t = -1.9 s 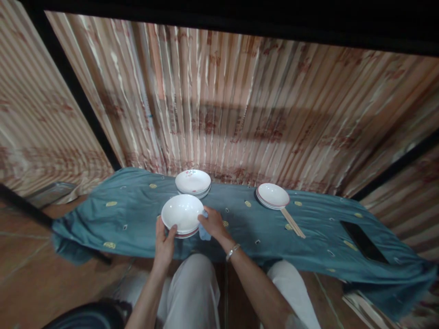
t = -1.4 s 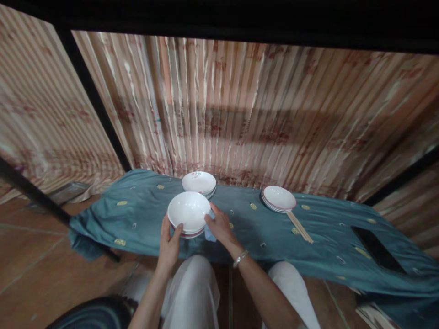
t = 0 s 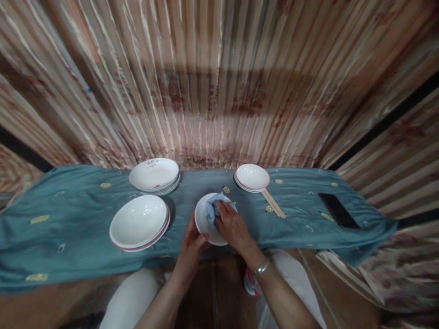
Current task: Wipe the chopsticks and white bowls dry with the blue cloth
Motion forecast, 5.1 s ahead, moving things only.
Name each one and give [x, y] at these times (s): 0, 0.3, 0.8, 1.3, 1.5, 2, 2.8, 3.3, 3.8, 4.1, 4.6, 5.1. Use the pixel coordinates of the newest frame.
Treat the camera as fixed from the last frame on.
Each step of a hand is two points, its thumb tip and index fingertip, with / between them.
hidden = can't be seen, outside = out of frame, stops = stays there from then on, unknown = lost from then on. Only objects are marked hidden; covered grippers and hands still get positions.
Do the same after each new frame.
white bowl with red flower: [213, 218] [223, 223] [218, 221] [216, 221] [224, 227] [220, 222] [226, 223] [230, 233] [218, 219] [227, 227] [226, 237] [220, 224]
small blue cloth: [215, 206] [210, 205] [209, 232] [227, 204] [225, 200] [214, 228] [212, 218] [226, 205] [235, 215] [229, 205] [212, 210] [230, 210]
left hand: [210, 233]/[199, 211] [213, 235]/[206, 214] [211, 240]/[198, 213] [212, 237]/[199, 213] [219, 240]/[210, 214] [214, 238]/[203, 212] [217, 237]/[208, 212] [224, 244]/[216, 215] [214, 235]/[202, 209] [219, 241]/[211, 213] [217, 245]/[214, 220] [213, 238]/[205, 212]
right hand: [218, 218]/[213, 202] [213, 220]/[208, 204] [213, 238]/[205, 243] [229, 215]/[223, 212] [226, 213]/[221, 201] [218, 239]/[217, 245] [214, 231]/[204, 220] [226, 210]/[223, 203] [235, 209]/[237, 216] [230, 204]/[228, 205] [217, 218]/[208, 211] [230, 206]/[232, 210]

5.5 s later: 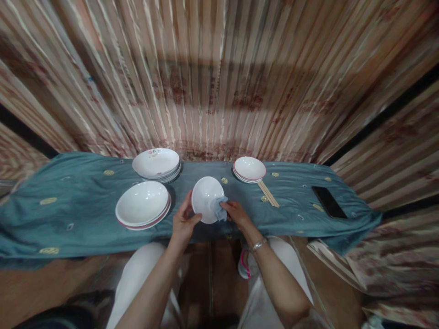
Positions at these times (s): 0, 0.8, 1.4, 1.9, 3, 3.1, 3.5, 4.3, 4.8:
white bowl with red flower: [208, 199] [219, 208] [205, 196] [216, 208] [219, 208] [217, 206] [212, 198] [217, 205] [221, 208]
small blue cloth: [220, 208] [231, 199] [224, 208] [219, 196] [216, 200] [215, 202] [211, 217] [228, 193] [220, 191]
left hand: [204, 214]/[191, 192] [208, 213]/[208, 206] [201, 207]/[195, 199] [210, 213]/[209, 205] [214, 215]/[211, 206] [212, 215]/[208, 205] [207, 211]/[202, 201] [210, 214]/[207, 204] [214, 215]/[214, 207]
right hand: [220, 202]/[224, 212] [231, 196]/[236, 203] [221, 205]/[227, 214] [223, 201]/[217, 195] [220, 206]/[215, 200] [220, 208]/[215, 205] [209, 223]/[208, 221] [232, 200]/[228, 194] [218, 200]/[216, 188]

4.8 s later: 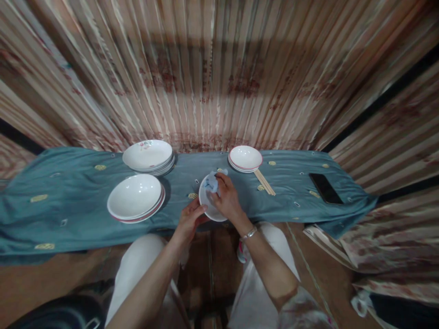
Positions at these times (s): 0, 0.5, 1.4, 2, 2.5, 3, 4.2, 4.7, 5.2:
white bowl with red flower: [215, 198] [210, 191] [216, 195] [210, 202] [206, 197] [205, 197] [204, 192] [205, 188] [210, 191]
small blue cloth: [213, 182] [206, 204] [222, 190] [232, 182] [214, 182] [209, 182] [223, 182] [209, 211] hidden
left hand: [207, 205]/[208, 197] [200, 202]/[201, 199] [184, 189]/[190, 190] [192, 195]/[195, 198] [198, 193]/[201, 195] [197, 193]/[201, 195] [190, 191]/[192, 193] [189, 189]/[194, 189] [186, 189]/[199, 190]
right hand: [212, 190]/[210, 179] [199, 218]/[197, 208] [232, 184]/[229, 183] [241, 172]/[230, 177] [217, 188]/[214, 173] [211, 187]/[208, 173] [223, 184]/[215, 181] [212, 189]/[203, 188] [225, 177]/[217, 182]

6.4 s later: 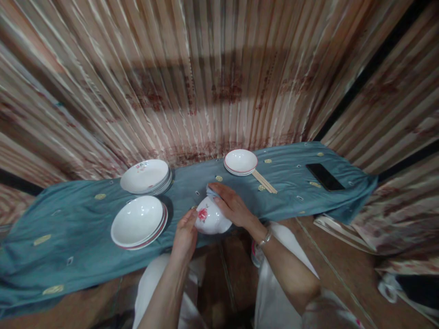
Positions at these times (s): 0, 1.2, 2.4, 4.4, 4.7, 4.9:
white bowl with red flower: [213, 216] [201, 200] [199, 198] [204, 200] [199, 198] [196, 198]
small blue cloth: [212, 193] [218, 186] [194, 201] [225, 193] [220, 196] [217, 196]
left hand: [202, 210]/[202, 212] [184, 206]/[187, 195] [193, 206]/[195, 202] [183, 203]/[189, 196] [180, 203]/[185, 191] [178, 203]/[184, 191]
right hand: [215, 200]/[207, 186] [219, 194]/[219, 179] [199, 211]/[191, 193] [223, 181]/[214, 184] [223, 186]/[219, 179] [220, 189]/[220, 180]

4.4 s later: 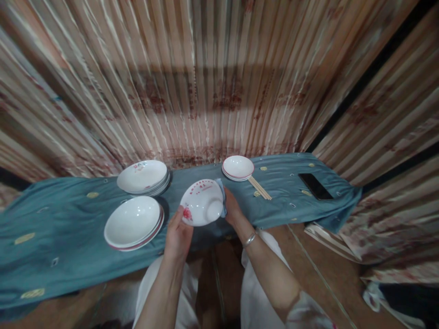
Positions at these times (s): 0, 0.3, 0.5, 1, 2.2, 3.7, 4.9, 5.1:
white bowl with red flower: [202, 202] [197, 200] [194, 200] [191, 200] [206, 201] [204, 198] [197, 204] [201, 203]
small blue cloth: [222, 196] [218, 199] [215, 199] [205, 199] [223, 212] [222, 200] [197, 188] [193, 186]
left hand: [182, 204]/[188, 198] [178, 204]/[184, 193] [176, 204]/[182, 193] [177, 204]/[184, 192] [189, 203]/[195, 192] [190, 202]/[194, 192] [187, 201]/[195, 201] [193, 202]/[197, 203]
right hand: [221, 185]/[212, 187] [221, 189]/[217, 183] [218, 192]/[217, 183] [201, 207]/[214, 187] [229, 188]/[225, 182] [227, 202]/[223, 192] [190, 199]/[185, 188] [198, 185]/[191, 182]

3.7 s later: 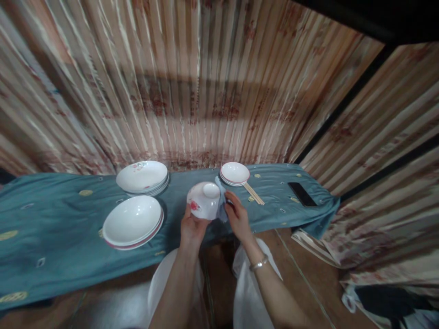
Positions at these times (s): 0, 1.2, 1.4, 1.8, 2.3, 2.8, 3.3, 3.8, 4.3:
small blue cloth: [222, 202] [199, 189] [196, 187] [220, 191] [215, 200] [215, 191] [210, 195] [211, 189] [207, 192]
left hand: [191, 203]/[194, 194] [190, 201]/[197, 202] [196, 202]/[198, 204] [191, 198]/[195, 196] [185, 198]/[192, 190] [188, 199]/[194, 191] [184, 201]/[191, 192] [188, 201]/[194, 193] [190, 200]/[195, 195]
right hand: [227, 204]/[223, 194] [192, 199]/[188, 189] [200, 186]/[193, 184] [218, 184]/[210, 183] [217, 194]/[214, 189] [221, 197]/[215, 188] [214, 208]/[205, 198] [214, 205]/[206, 194] [211, 211]/[200, 201]

